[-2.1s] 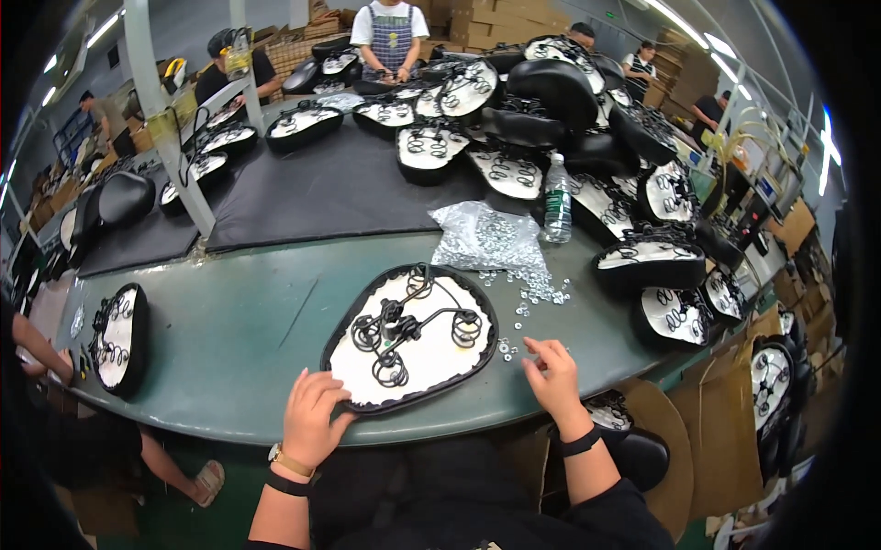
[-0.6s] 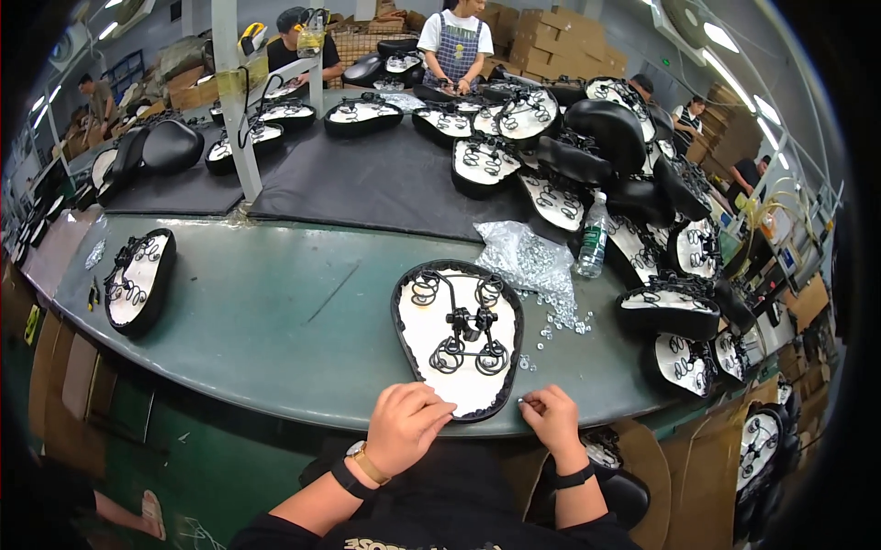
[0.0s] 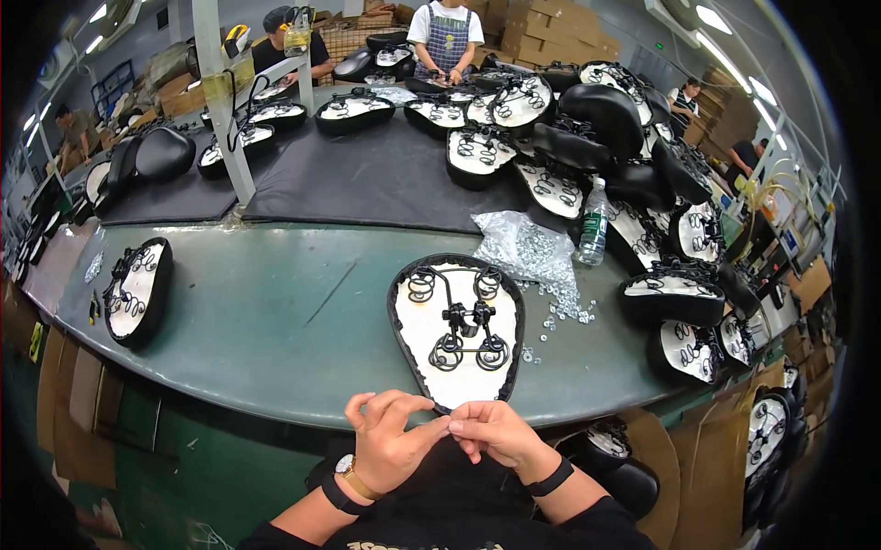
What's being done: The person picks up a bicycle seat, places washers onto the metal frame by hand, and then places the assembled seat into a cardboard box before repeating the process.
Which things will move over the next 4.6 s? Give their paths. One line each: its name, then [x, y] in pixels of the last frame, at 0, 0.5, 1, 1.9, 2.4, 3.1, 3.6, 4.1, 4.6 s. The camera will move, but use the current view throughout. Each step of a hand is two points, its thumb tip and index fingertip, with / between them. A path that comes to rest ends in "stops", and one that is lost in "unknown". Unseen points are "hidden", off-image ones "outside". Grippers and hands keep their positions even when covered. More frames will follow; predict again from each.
small silver washer: [450, 423] [443, 366] [437, 363] hidden hidden hidden hidden hidden hidden
left hand: [438, 431]/[446, 423] [428, 371]/[426, 367] [426, 371]/[423, 361] [425, 383]/[425, 364] [431, 384]/[431, 371] [453, 387]/[437, 363] [455, 385]/[439, 358] [448, 392]/[434, 362] [440, 391]/[432, 357]
right hand: [452, 422]/[450, 428] [457, 386]/[452, 366] [442, 385]/[443, 375] [440, 383]/[441, 374] [457, 382]/[454, 374] [460, 377]/[464, 379] [464, 378]/[465, 375] [457, 382]/[459, 378] [454, 381]/[453, 366]

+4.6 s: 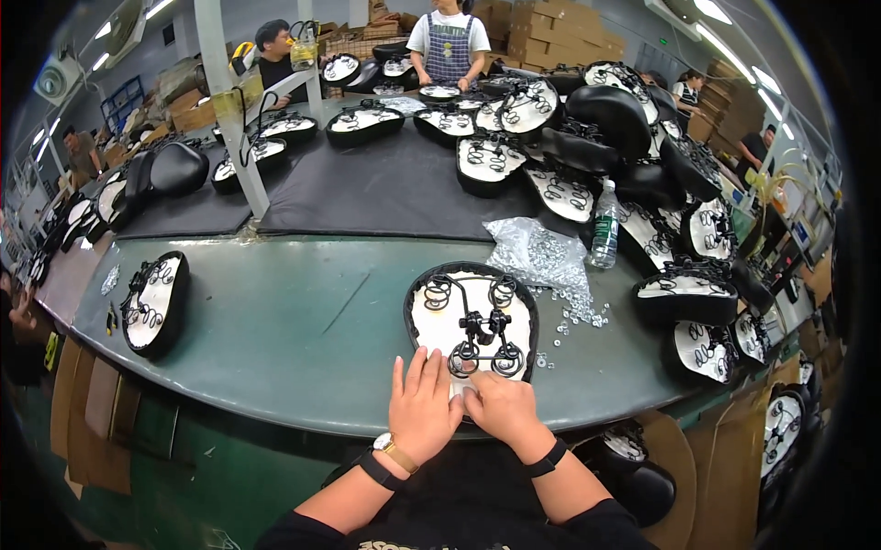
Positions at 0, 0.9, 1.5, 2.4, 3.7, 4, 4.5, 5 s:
black bicycle seat with white underside and springs: [472, 334] [472, 334] [472, 334] [472, 334] [587, 371] [748, 442] [670, 535] [670, 535]
right hand: [470, 387]/[468, 373] [469, 389]/[464, 377] [469, 388]/[464, 372] [464, 390]/[462, 373] [597, 433]/[603, 389] [705, 483]/[707, 464] outside [623, 384]/[621, 375]

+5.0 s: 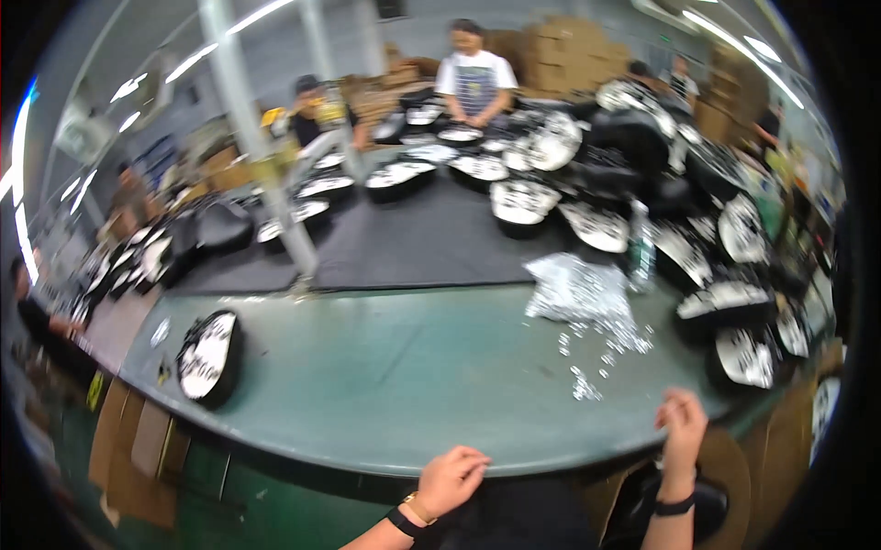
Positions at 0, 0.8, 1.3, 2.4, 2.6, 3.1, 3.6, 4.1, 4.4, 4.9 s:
black bicycle seat with white underside, springs and green dot: [208, 356] [212, 355] [271, 378] [502, 391] [500, 391] [492, 388] [482, 381] stops
small silver washer: hidden hidden hidden hidden [564, 399] [562, 416] [546, 417] [520, 412] hidden hidden
left hand: [483, 467]/[488, 461] [235, 395]/[222, 376] [301, 392]/[279, 367] [492, 473]/[494, 459] [493, 472]/[493, 459] [491, 469]/[489, 434] [520, 462]/[511, 414] [510, 459]/[518, 414] [515, 458]/[517, 412] [518, 454]/[511, 416]
right hand: [668, 404]/[665, 396] [529, 458]/[525, 454] [520, 461]/[518, 456] [581, 410]/[581, 398] [565, 415]/[563, 403] [566, 414]/[569, 412] [553, 422]/[555, 413] [523, 419]/[521, 407] [517, 413]/[519, 402] [518, 434]/[521, 412]

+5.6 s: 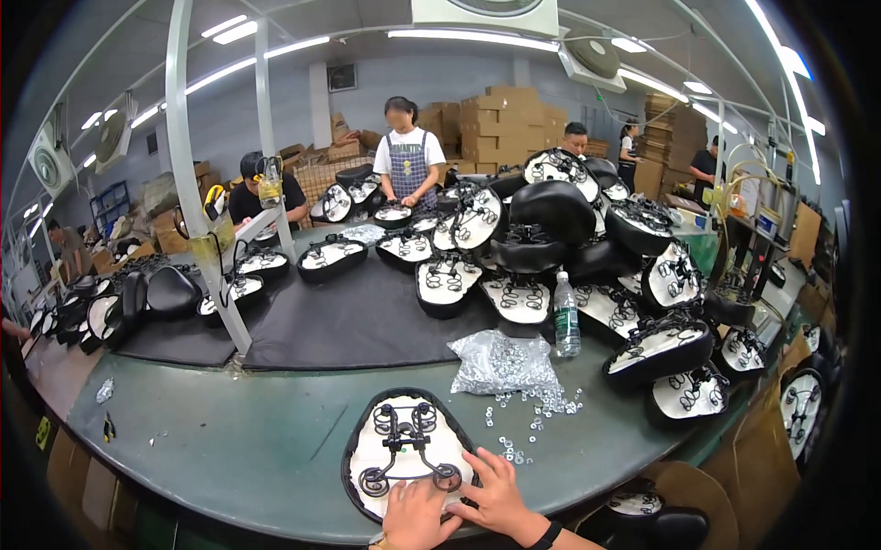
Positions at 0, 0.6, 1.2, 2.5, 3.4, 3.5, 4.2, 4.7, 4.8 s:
left hand: [458, 516]/[445, 486] [459, 516]/[444, 488] [462, 513]/[453, 478] [469, 500]/[455, 477] [460, 511]/[450, 478] [460, 511]/[449, 478] stops
right hand: [446, 507]/[453, 486] [448, 507]/[454, 484] [456, 505]/[459, 481] [463, 495]/[469, 479] [447, 502]/[456, 488] [447, 504]/[454, 492] [458, 518]/[457, 494] [516, 473]/[517, 453] [508, 474]/[507, 460]

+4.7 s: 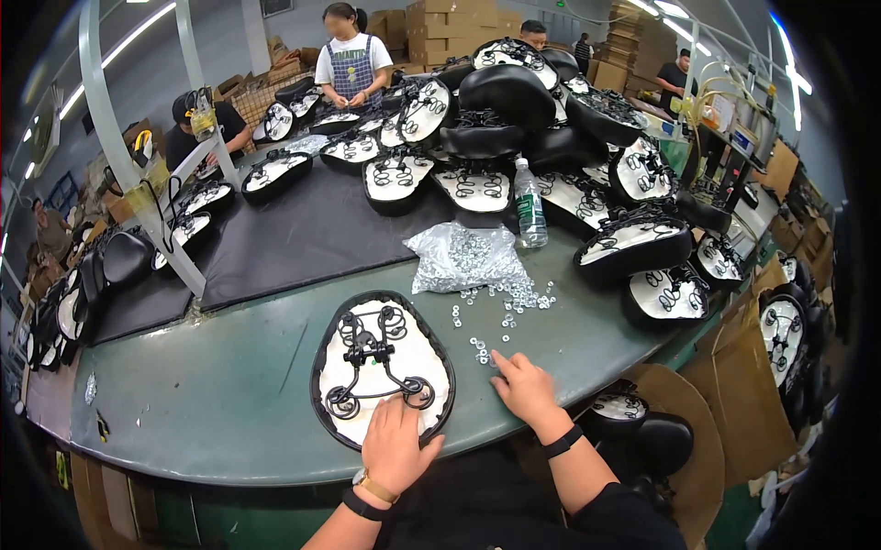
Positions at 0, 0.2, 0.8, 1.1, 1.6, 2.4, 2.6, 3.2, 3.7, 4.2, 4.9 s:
small silver washer: hidden [477, 364] [460, 410] [402, 459] [361, 411] hidden hidden hidden hidden hidden hidden
left hand: [439, 439]/[419, 395] [442, 437]/[424, 391] [415, 446]/[410, 428] [398, 468]/[392, 459] [350, 424]/[344, 421] [348, 406]/[340, 403] [347, 398]/[339, 396] [341, 395]/[333, 380] [351, 406]/[343, 386] [371, 424]/[342, 398] [373, 420]/[351, 394]
right hand: [495, 379]/[493, 357] [486, 381]/[483, 365] [460, 408]/[460, 411] [404, 452]/[406, 462] [381, 425]/[369, 410] [368, 412]/[366, 410] [363, 414]/[361, 408] [357, 421]/[358, 410] [365, 413]/[362, 402] [369, 420]/[361, 405] [370, 422]/[369, 415]

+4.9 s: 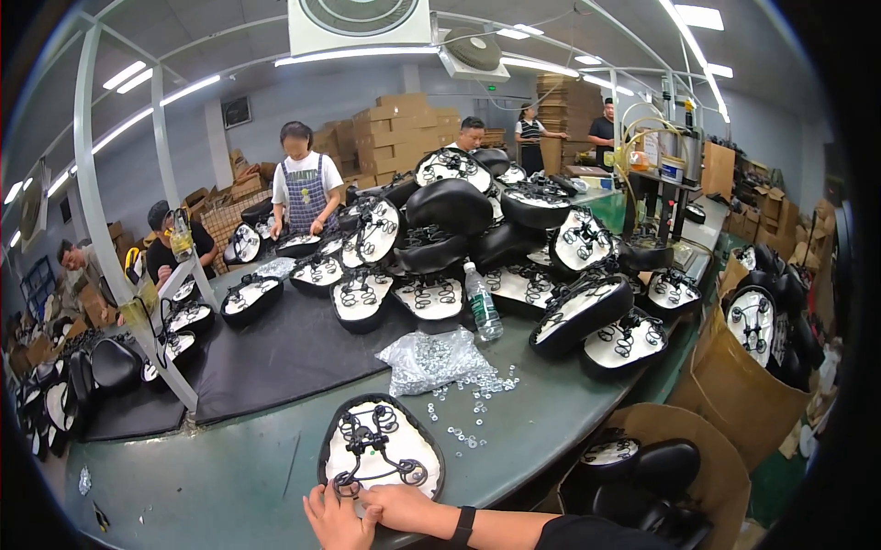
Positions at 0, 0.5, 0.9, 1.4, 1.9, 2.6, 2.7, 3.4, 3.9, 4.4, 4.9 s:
black bicycle seat with white underside, springs and green dot: [380, 455] [380, 455] [380, 455] [380, 455] [380, 455] [394, 511] [407, 529] [383, 470] [376, 472] stops
small silver washer: hidden hidden hidden hidden hidden hidden hidden hidden [463, 455] [421, 485] [400, 485]
left hand: [373, 507]/[349, 487] [385, 503]/[354, 486] [389, 505]/[354, 487] [388, 513]/[344, 486] [388, 515]/[346, 487] [319, 514]/[312, 493] [320, 512]/[315, 490] [434, 536]/[421, 514] [406, 543]/[409, 531] [440, 521]/[404, 486] [411, 527]/[388, 486]
right hand: [371, 510]/[369, 504] [371, 509]/[368, 501] [369, 510]/[364, 500] [374, 506]/[364, 495] [374, 509]/[362, 501] [455, 448]/[453, 426] [454, 485]/[437, 457] [427, 522]/[449, 469] [467, 462]/[463, 454] [429, 489]/[427, 484] [409, 490]/[411, 485]

